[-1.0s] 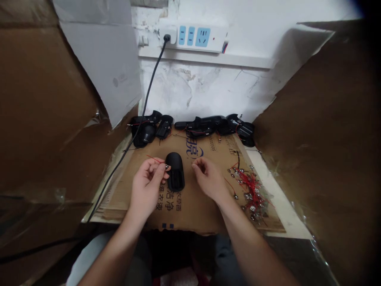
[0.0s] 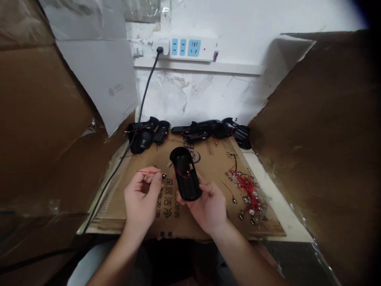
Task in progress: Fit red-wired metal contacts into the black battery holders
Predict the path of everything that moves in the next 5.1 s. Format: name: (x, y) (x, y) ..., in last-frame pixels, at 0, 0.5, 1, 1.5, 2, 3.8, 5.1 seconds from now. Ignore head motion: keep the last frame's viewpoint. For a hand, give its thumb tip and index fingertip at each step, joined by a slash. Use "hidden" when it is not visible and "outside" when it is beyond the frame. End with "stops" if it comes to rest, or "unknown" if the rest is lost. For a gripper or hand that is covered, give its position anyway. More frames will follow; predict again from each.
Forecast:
black battery holder: (186, 174) (185, 181) (185, 182) (187, 183) (188, 183) (191, 185) (189, 172)
red-wired metal contact: (163, 175) (178, 183) (181, 184) (180, 185) (182, 185) (185, 187) hidden
left hand: (162, 171)/(159, 172) (171, 184)/(179, 181) (173, 188)/(183, 184) (172, 188)/(182, 183) (174, 189)/(184, 185) (178, 187)/(185, 187) (160, 170)/(160, 170)
right hand: (200, 184)/(186, 173) (195, 171)/(182, 174) (196, 173)/(184, 168) (198, 173)/(184, 173) (199, 174)/(184, 173) (201, 176)/(188, 170) (193, 176)/(201, 155)

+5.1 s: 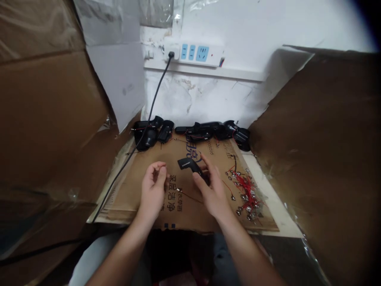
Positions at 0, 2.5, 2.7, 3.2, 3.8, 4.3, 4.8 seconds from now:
black battery holder: hidden (214, 129) (200, 146) (179, 146) stops
black battery holder: (142, 126) (142, 126) (142, 126) (144, 127) (150, 133) (147, 132) (143, 132)
black battery holder: (146, 138) (146, 138) (146, 138) (146, 138) (160, 140) (161, 140) (156, 144)
black battery holder: (166, 131) (166, 131) (166, 131) (166, 131) (166, 131) (175, 129) hidden
black battery holder: hidden hidden hidden (215, 114) (209, 132) stops
left hand: (166, 166)/(165, 166) (197, 142)/(198, 136) (190, 151)/(187, 151) (158, 135)/(148, 125) (152, 134)/(149, 128) (152, 134)/(154, 124) (149, 133)/(143, 128)

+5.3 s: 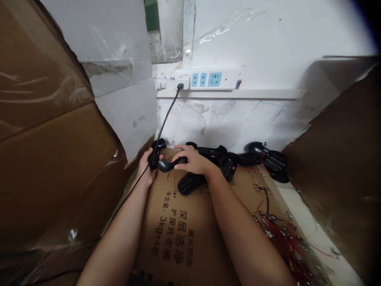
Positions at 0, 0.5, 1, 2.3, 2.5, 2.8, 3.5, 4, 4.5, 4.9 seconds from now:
black battery holder: (157, 153) (156, 150) (157, 159) (157, 159) (157, 159) (152, 158) stops
black battery holder: (171, 164) (192, 143) (174, 158) (170, 154) (170, 154) (166, 154) (163, 155) stops
black battery holder: hidden hidden hidden (185, 156) (184, 156) (178, 155) (175, 153) stops
black battery holder: hidden hidden hidden (201, 160) (201, 159) (199, 158) (183, 156) (192, 159) (189, 157) (187, 156)
left hand: (153, 147)/(157, 152) (161, 150)/(156, 147) (145, 153)/(150, 148) (185, 169)/(188, 161) (184, 168)/(186, 164) (180, 167)/(180, 164) (180, 165)/(182, 150) (186, 171)/(188, 168) (186, 169)/(186, 165) (180, 168)/(188, 165)
right hand: (176, 167)/(172, 163) (194, 131)/(196, 137) (173, 156)/(173, 147) (196, 151)/(199, 151) (199, 155)/(204, 149) (198, 154)/(202, 151) (192, 159)/(187, 152) (199, 174)/(199, 166) (208, 152)/(203, 154) (212, 160)/(207, 156)

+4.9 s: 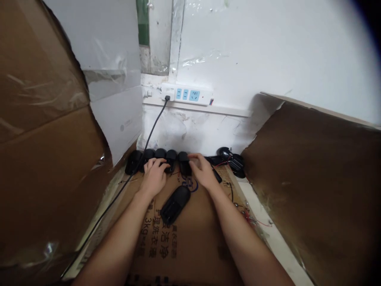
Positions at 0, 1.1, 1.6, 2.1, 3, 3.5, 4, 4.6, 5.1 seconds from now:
black battery holder: hidden (233, 154) (228, 155) (210, 165) (214, 165) (209, 164) (205, 165) stops
black battery holder: (215, 160) (215, 160) (215, 160) (215, 160) (236, 170) (225, 162) (226, 169) stops
left hand: (164, 171)/(172, 168) (172, 175)/(177, 177) stops
right hand: (192, 163)/(188, 160) (227, 163)/(233, 156) (219, 161)/(224, 155) (212, 161)/(211, 162) (227, 162)/(232, 161) (210, 163)/(215, 161) (232, 170)/(236, 168) (240, 166)/(244, 161) (243, 176)/(242, 167)

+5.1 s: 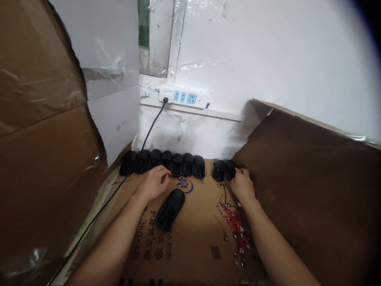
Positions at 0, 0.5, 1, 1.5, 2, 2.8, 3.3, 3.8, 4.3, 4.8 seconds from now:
black battery holder: (170, 210) (170, 210) (172, 208) (164, 194) (126, 193) stops
black battery holder: (177, 164) (177, 164) (177, 164) (177, 164) (177, 164) (180, 190) (184, 199) (180, 204) stops
red-wired metal contact: hidden hidden (224, 208) (255, 202) (213, 199) (166, 184) (174, 194) (176, 202) (176, 201) (179, 204)
left hand: (166, 176)/(171, 177) (167, 176)/(172, 178) (177, 210)/(177, 192) (160, 192)/(160, 179) (170, 179)/(175, 172) (167, 189)/(167, 182) (175, 196)/(172, 195) (177, 202)/(176, 201) (173, 201)/(176, 204) (173, 205)/(179, 205)
right hand: (235, 178)/(234, 169) (234, 185)/(230, 181) (231, 211)/(228, 212) (255, 204)/(251, 203) (219, 198)/(217, 195) (179, 188)/(176, 178) (193, 199)/(179, 192) (189, 204)/(177, 200) (189, 204)/(178, 200) (189, 197)/(177, 198)

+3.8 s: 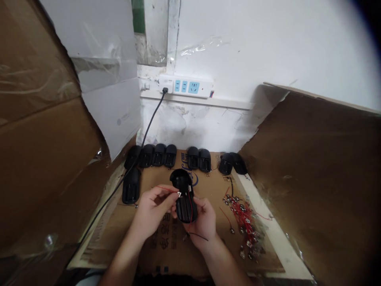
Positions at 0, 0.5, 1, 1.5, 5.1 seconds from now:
black battery holder: (192, 158) (192, 158) (192, 158) (192, 158) (220, 175)
left hand: (179, 194)/(178, 194) (176, 194)/(179, 196) (175, 197)/(182, 197) (179, 200)/(186, 198) unknown
right hand: (192, 196)/(180, 193) (191, 196)/(181, 192) (192, 189)/(179, 190) (195, 191)/(184, 191) (240, 172)/(218, 170)

